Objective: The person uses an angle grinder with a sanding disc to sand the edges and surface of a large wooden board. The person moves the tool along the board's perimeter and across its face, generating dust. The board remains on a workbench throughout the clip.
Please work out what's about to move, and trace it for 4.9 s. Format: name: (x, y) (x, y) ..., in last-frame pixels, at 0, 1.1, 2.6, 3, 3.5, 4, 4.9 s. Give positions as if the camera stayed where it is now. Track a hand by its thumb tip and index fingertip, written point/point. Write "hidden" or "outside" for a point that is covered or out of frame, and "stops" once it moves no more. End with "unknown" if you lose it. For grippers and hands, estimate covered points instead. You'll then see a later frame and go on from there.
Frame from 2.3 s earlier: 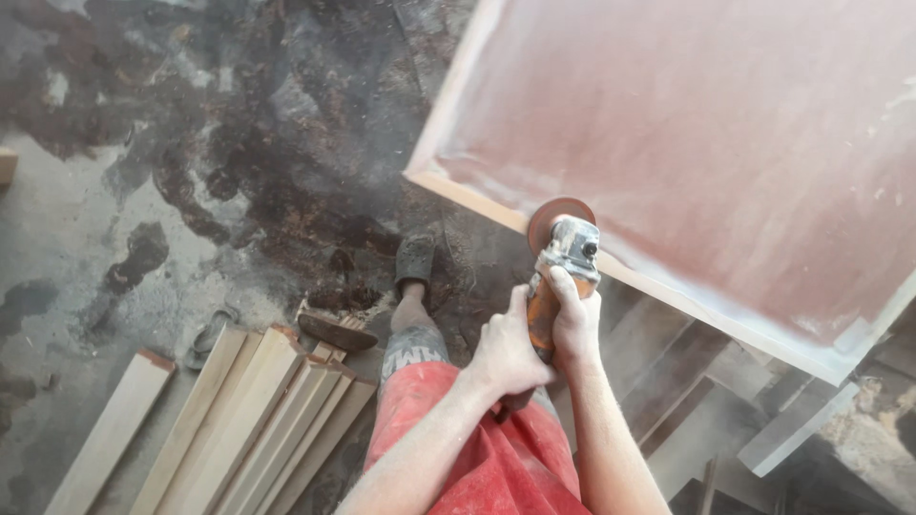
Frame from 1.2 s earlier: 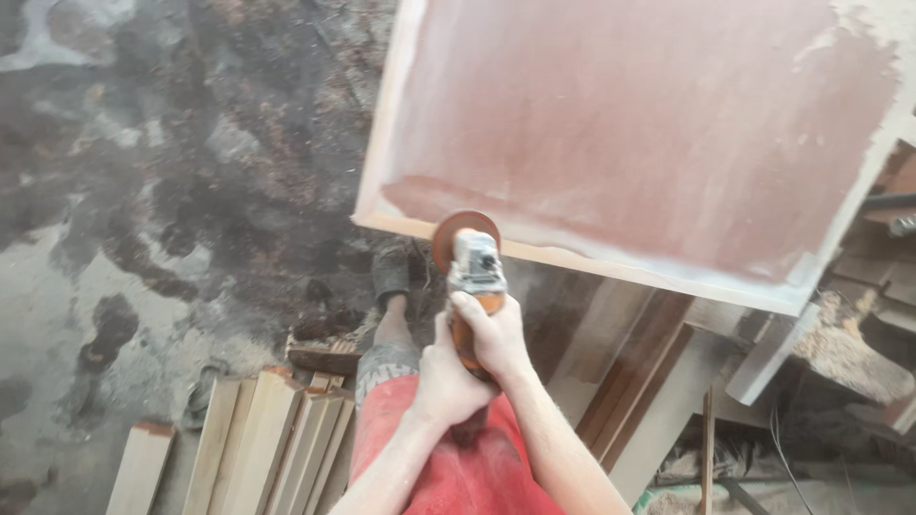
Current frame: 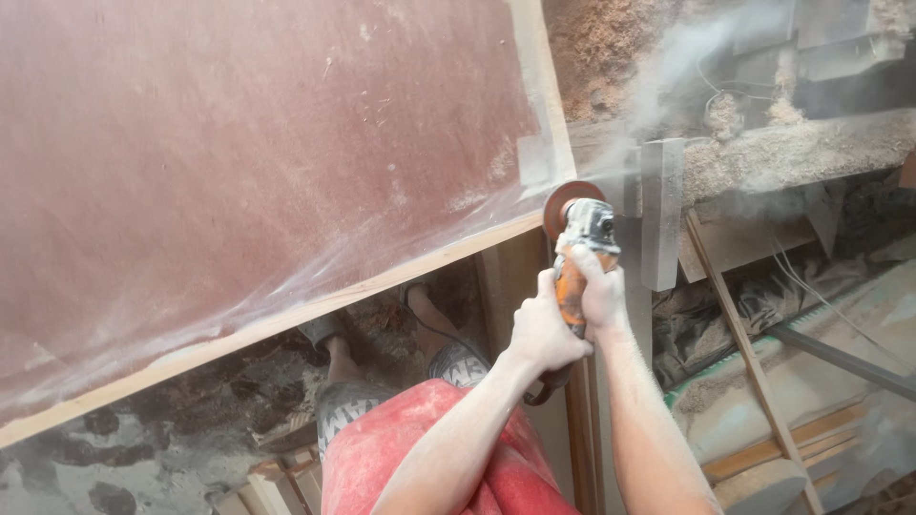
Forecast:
orange corded angle grinder: (580, 269) (331, 361) (546, 275) (515, 281) (438, 311) (572, 264) (184, 417)
left hand: (589, 340)/(555, 276) (387, 423)/(334, 374) (563, 346)/(524, 287) (562, 346)/(513, 302) (505, 370)/(454, 322) (573, 346)/(546, 276) (256, 472)/(197, 435)
right hand: (578, 250)/(565, 244) (303, 378)/(312, 354) (535, 273)/(528, 266) (497, 291)/(495, 278) (426, 329)/(441, 304) (572, 247)/(561, 240) (158, 432)/(176, 408)

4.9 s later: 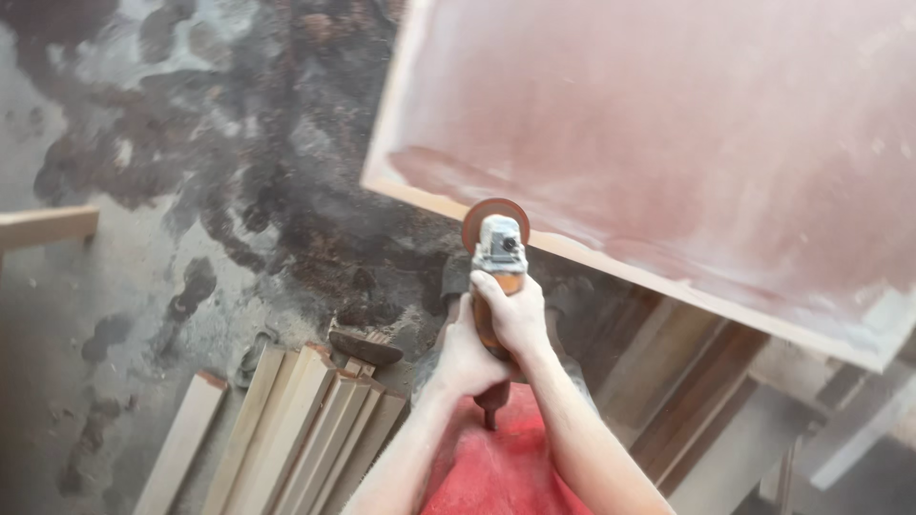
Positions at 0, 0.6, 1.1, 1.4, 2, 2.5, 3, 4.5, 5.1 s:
orange corded angle grinder: (497, 280) (491, 287) (712, 380) (805, 405) (821, 408) (824, 410) (826, 409) (614, 374) (403, 309)
left hand: (524, 361)/(484, 298) (535, 361)/(483, 299) (719, 458)/(689, 383) (812, 480)/(780, 405) (816, 479)/(787, 414) (822, 482)/(789, 414) (812, 475)/(796, 409) (560, 422)/(578, 354) (364, 144)/(386, 137)
right hand: (480, 276)/(483, 268) (471, 289)/(477, 273) (701, 372)/(690, 363) (805, 397)/(785, 388) (830, 408)/(814, 388) (831, 408)/(814, 393) (835, 405)/(813, 390) (568, 368)/(589, 362) (365, 313)/(416, 299)

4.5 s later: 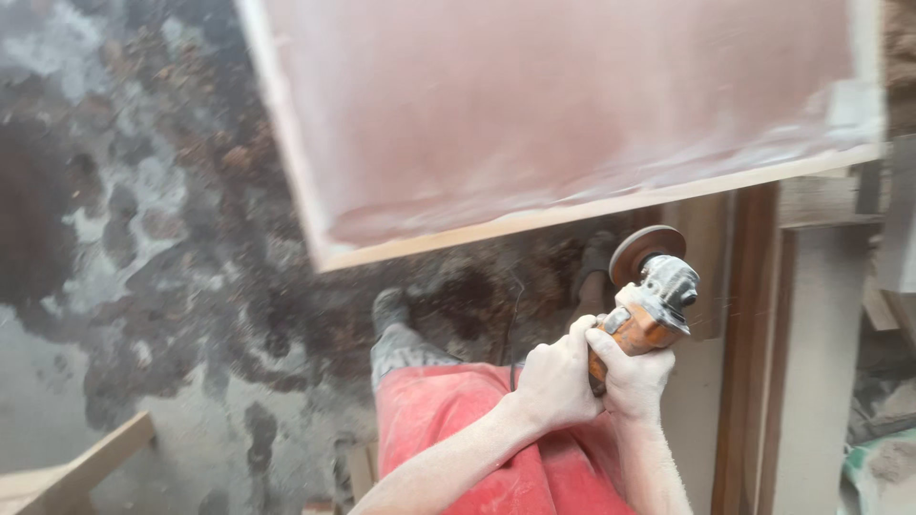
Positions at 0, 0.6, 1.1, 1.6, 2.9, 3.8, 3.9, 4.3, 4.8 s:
orange corded angle grinder: (640, 318) (421, 357) (336, 329) (407, 318) (857, 262) (740, 345) (743, 353) (808, 349) outside
left hand: (613, 388)/(596, 316) (309, 237)/(325, 222) (378, 168)/(391, 119) (368, 165)/(378, 116) (655, 237)/(660, 192) (386, 273)/(354, 235) (425, 278)/(403, 236) (571, 253)/(568, 201) (842, 325)/(807, 326)
right hand: (595, 333)/(614, 317) (389, 379)/(428, 342) (314, 347)/(348, 323) (373, 336)/(404, 312) (849, 254)/(861, 242) (736, 342)/(733, 321) (734, 346)/(737, 323) (798, 344)/(802, 318) outside

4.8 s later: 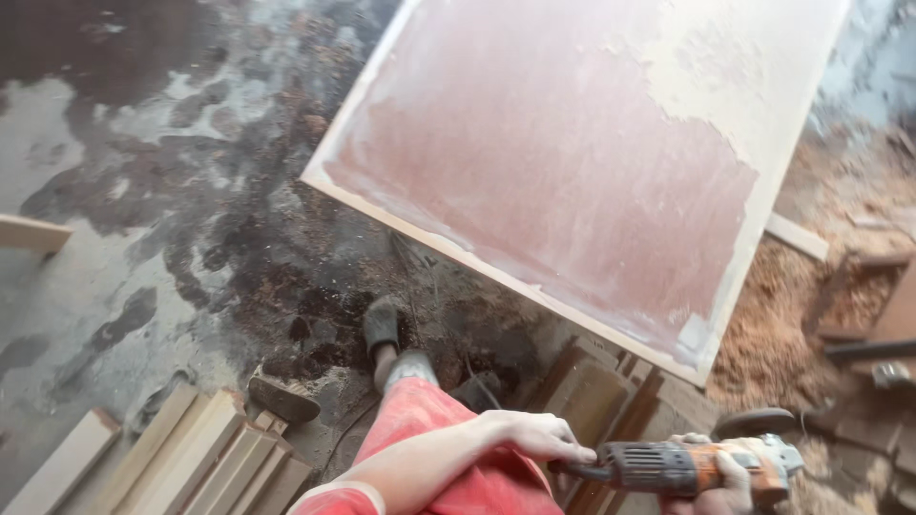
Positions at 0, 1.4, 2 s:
orange corded angle grinder: (701, 463) outside (875, 454)
left hand: (590, 455)/(576, 458) (403, 90)/(399, 95) (529, 118)/(521, 125)
right hand: (719, 453)/(703, 438) outside/(751, 499) (894, 449)/(882, 429)

